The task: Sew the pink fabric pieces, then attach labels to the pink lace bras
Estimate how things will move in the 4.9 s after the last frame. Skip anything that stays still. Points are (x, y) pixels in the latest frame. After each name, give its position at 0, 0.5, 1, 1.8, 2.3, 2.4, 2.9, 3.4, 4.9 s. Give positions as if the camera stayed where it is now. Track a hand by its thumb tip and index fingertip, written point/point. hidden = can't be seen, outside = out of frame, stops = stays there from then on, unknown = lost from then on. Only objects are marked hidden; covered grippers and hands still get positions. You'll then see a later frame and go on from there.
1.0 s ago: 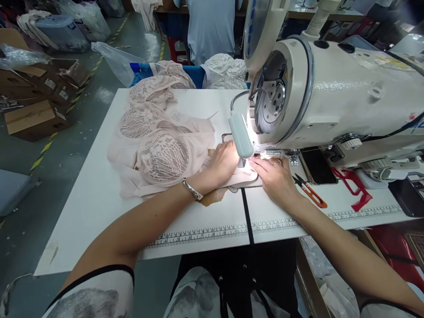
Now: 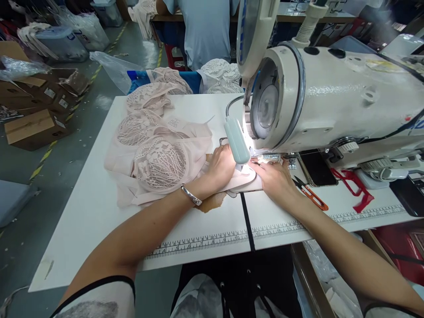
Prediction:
right hand: (261, 172)/(247, 163) (257, 172)/(247, 163) (259, 171)/(247, 164) (265, 172)/(247, 168) (265, 171)/(250, 168) (264, 171)/(250, 168) (254, 176)/(253, 178) (257, 172)/(253, 177) (263, 176)/(247, 179)

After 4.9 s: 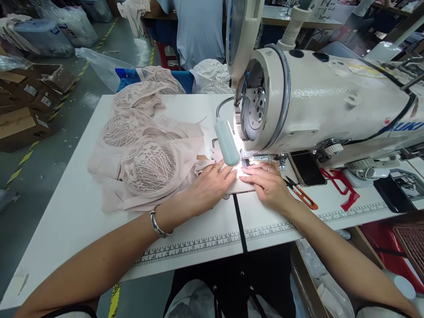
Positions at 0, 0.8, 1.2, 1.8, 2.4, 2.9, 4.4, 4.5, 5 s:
pink lace bra: (156, 168) (157, 167) (157, 165) (159, 165) (167, 155) (166, 156) (163, 156) (163, 157) (126, 176)
orange thread snips: (302, 194) (302, 194) (302, 194) (302, 194) (302, 194) (302, 194) (301, 192) (302, 193) (261, 201)
right hand: (255, 177)/(240, 180) (255, 175)/(239, 172) (256, 174)/(238, 166) (254, 168)/(244, 166) (259, 172)/(240, 165) (255, 172)/(240, 166) (288, 184)/(289, 181) (299, 189)/(300, 189) (255, 195)/(257, 194)

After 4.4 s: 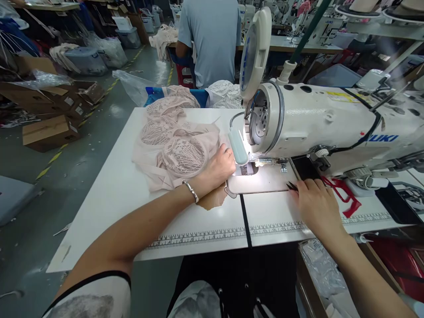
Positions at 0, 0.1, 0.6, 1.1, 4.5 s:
pink lace bra: (182, 157) (182, 158) (158, 169) (156, 173) hidden
orange thread snips: (301, 194) (303, 195) (264, 196) (245, 190) hidden
left hand: (228, 160)/(230, 167) (224, 159)/(225, 167) (209, 182)/(209, 190) (219, 186)/(211, 189) unknown
right hand: (290, 187)/(291, 186) (301, 192)/(302, 193) (259, 194)/(261, 195) (237, 188)/(242, 194) outside

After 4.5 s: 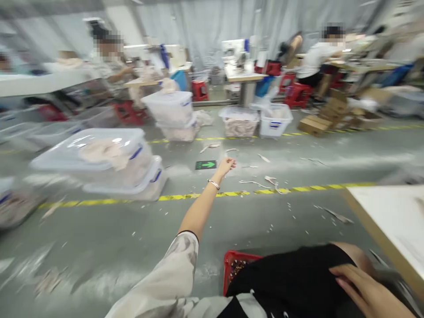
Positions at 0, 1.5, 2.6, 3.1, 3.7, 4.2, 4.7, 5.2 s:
left hand: (235, 157)/(235, 160) outside outside unknown
right hand: (334, 276)/(329, 271) outside unknown

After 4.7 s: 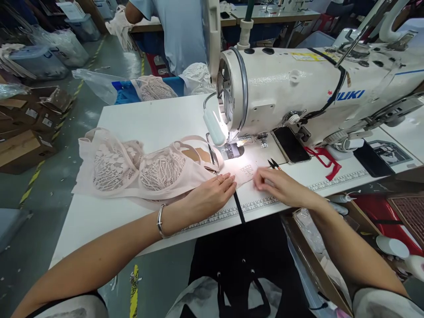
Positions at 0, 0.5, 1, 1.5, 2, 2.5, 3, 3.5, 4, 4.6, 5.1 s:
pink lace bra: (150, 170) (149, 172) (149, 170) (149, 171) (155, 181) stops
small black tool: hidden hidden hidden (303, 151) (304, 143) (297, 146) (272, 164) (251, 178) (246, 179) (249, 183) (249, 182)
left hand: (225, 190)/(237, 183) (225, 197)/(230, 195) (228, 197)/(236, 190) (227, 184)/(234, 188) (245, 204)/(249, 200) (244, 200)/(246, 199) (241, 201)/(245, 199) (243, 204)/(246, 195) (243, 207)/(248, 192) stops
right hand: (257, 187)/(261, 192) (326, 120)/(330, 116) (321, 111)/(327, 109) (310, 149)/(306, 149) (306, 144)/(301, 142) (296, 145)/(289, 147) (301, 144)/(292, 151) (253, 179)/(256, 183) (248, 179)/(249, 183) (248, 182)/(250, 186) (251, 183)/(252, 188)

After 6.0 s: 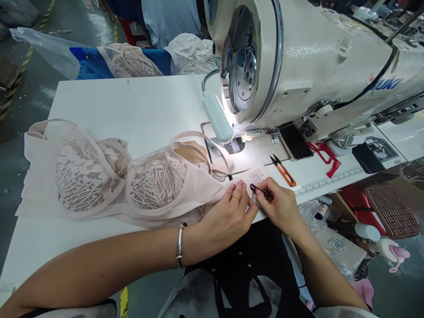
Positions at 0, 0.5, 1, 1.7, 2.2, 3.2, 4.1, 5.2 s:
pink lace bra: (136, 184) (136, 184) (136, 184) (136, 183) (137, 181) (117, 177) (121, 176) (119, 179)
small black tool: (257, 189) (256, 190) (258, 192) (248, 179) (262, 152) hidden hidden hidden
left hand: (246, 211)/(250, 195) (245, 210)/(250, 196) (245, 210)/(249, 197) (245, 210)/(248, 196) (243, 209)/(248, 198) (215, 152)/(213, 159) (222, 173)/(231, 162) (224, 179)/(235, 168)
right hand: (256, 189)/(259, 194) (259, 191)/(263, 197) (260, 193)/(263, 199) (250, 181)/(253, 186) (260, 156)/(262, 150) (254, 161)/(252, 172) (265, 159)/(258, 150) (243, 166)/(243, 171)

